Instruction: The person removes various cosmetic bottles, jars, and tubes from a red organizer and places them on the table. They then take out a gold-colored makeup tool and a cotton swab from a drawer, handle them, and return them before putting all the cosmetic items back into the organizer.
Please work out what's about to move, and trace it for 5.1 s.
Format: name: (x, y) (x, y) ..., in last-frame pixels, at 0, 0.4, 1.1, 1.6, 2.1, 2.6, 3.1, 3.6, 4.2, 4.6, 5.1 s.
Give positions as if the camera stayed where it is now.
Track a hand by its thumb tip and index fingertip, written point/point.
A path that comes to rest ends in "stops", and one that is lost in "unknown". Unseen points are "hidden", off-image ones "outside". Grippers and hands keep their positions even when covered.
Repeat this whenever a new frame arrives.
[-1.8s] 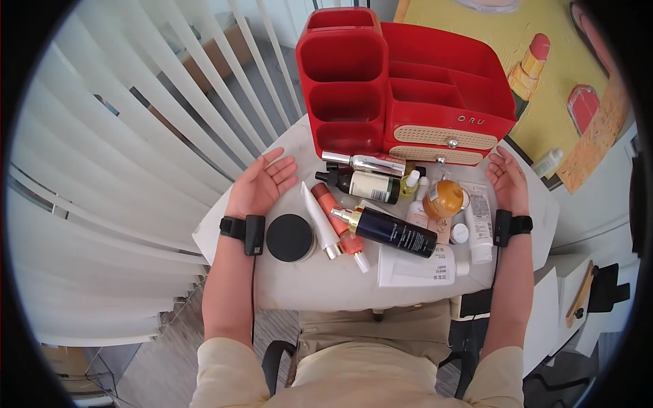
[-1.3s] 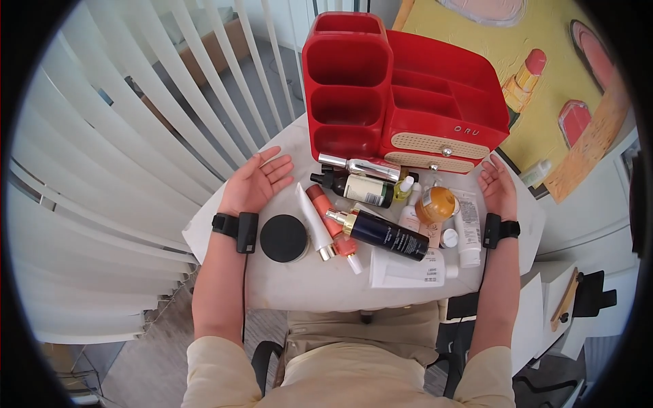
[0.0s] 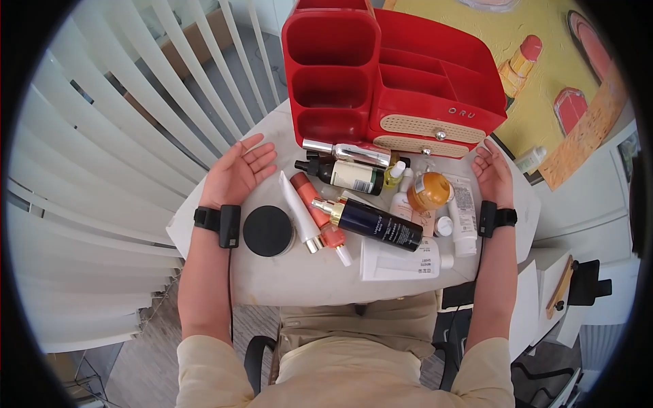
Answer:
round amber jar: (430, 191) (430, 191) (430, 191) (430, 191) (430, 191) (432, 187) (396, 0) outside (336, 10) stops
navy bottle with gold pump: (377, 223) (377, 223) (377, 223) (377, 223) (377, 223) (377, 223) (377, 223) (377, 223) (377, 223) (362, 218) (459, 89)

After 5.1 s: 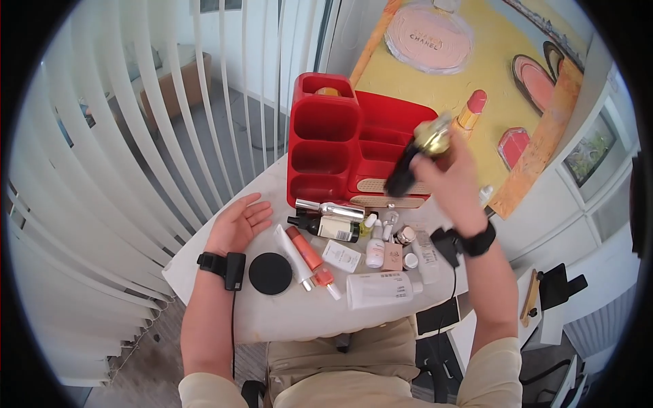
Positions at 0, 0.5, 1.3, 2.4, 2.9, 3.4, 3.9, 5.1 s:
navy bottle with gold pump: (416, 158) (419, 108) (410, 111) stops
slim silver bottle: (333, 209) (333, 209) (333, 209) (328, 210) (334, 209) (366, 190) (405, 99) (385, 103)
left hand: (244, 198)/(260, 195) (244, 198)/(260, 195) (244, 199)/(259, 195) (298, 213)/(299, 196) (305, 206)/(306, 196) (339, 175)/(341, 165) (399, 79)/(388, 73) (355, 167)/(352, 160)
right hand: (414, 159)/(425, 132) (418, 102)/(433, 97) (472, 175)/(467, 170) (453, 194)/(447, 187) (451, 194)/(446, 187) stops

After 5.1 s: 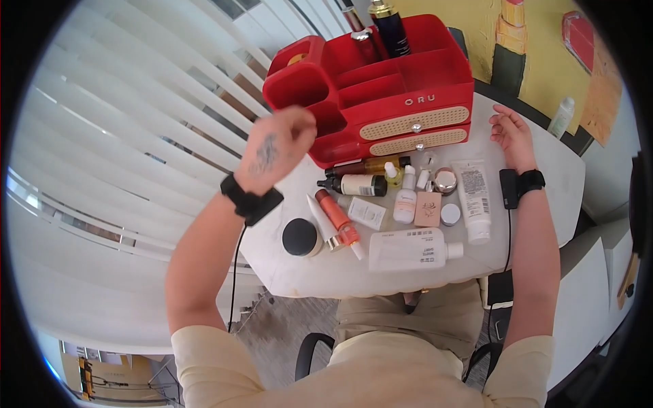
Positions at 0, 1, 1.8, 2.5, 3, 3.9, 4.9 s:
yellow dropper bottle: (393, 174) (393, 174) (393, 174) (393, 174) (393, 174) (373, 132) (386, 67)
left hand: (309, 129)/(309, 122) (413, 277)/(427, 238) (413, 275)/(425, 236) (391, 277)/(402, 242) (370, 191)/(369, 160) (361, 133)/(360, 121) (388, 69)/(387, 59)

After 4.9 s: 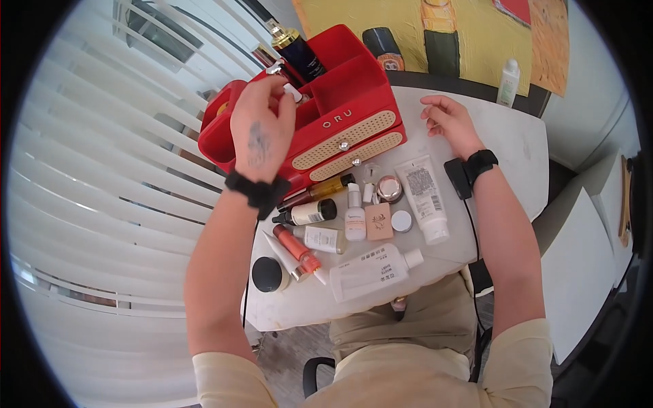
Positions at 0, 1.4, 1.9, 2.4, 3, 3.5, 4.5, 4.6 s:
clear dropper bottle: hidden hidden (362, 167) (262, 99) (281, 107) stops
left hand: (293, 101)/(291, 91) (368, 188)/(383, 172) (343, 168)/(350, 160) (237, 93)/(241, 87) (266, 103)/(271, 89) (354, 224)/(362, 208) (215, 225)/(220, 219) (219, 235)/(224, 230)

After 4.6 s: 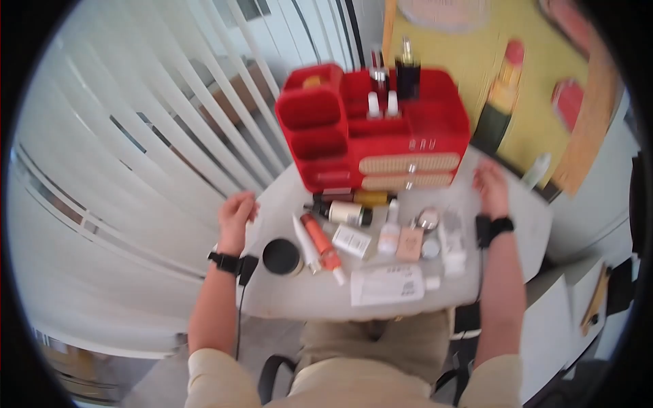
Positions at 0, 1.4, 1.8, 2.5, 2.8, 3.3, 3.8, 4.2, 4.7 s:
coral dropper bottle: (334, 266) (334, 266) (331, 261) (341, 222) (363, 95) (354, 106) stops
left hand: (248, 198)/(253, 196) (259, 188)/(267, 186) stops
right hand: (482, 169)/(479, 161) (354, 279)/(357, 268) (331, 281)/(339, 267) (345, 222)/(354, 214) (365, 90)/(371, 81) (351, 100)/(355, 94) (386, 98)/(386, 85) (387, 102)/(388, 87) (416, 228)/(417, 215)

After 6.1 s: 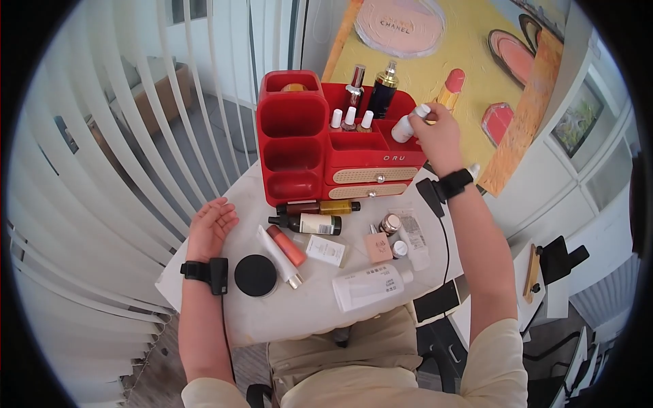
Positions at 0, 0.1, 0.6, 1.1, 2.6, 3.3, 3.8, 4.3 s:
small white pump bottle: (407, 125) (400, 126) (390, 121) stops
square peach foundation bottle: (377, 247) (377, 247) (377, 247) (377, 247) (416, 132) stops
right hand: (413, 116)/(421, 110) (403, 116)/(412, 110) (394, 126)/(404, 112) (397, 201)/(403, 194) (421, 136)/(418, 118) (418, 214)/(419, 202) (401, 259)/(400, 247) (403, 247)/(401, 234)

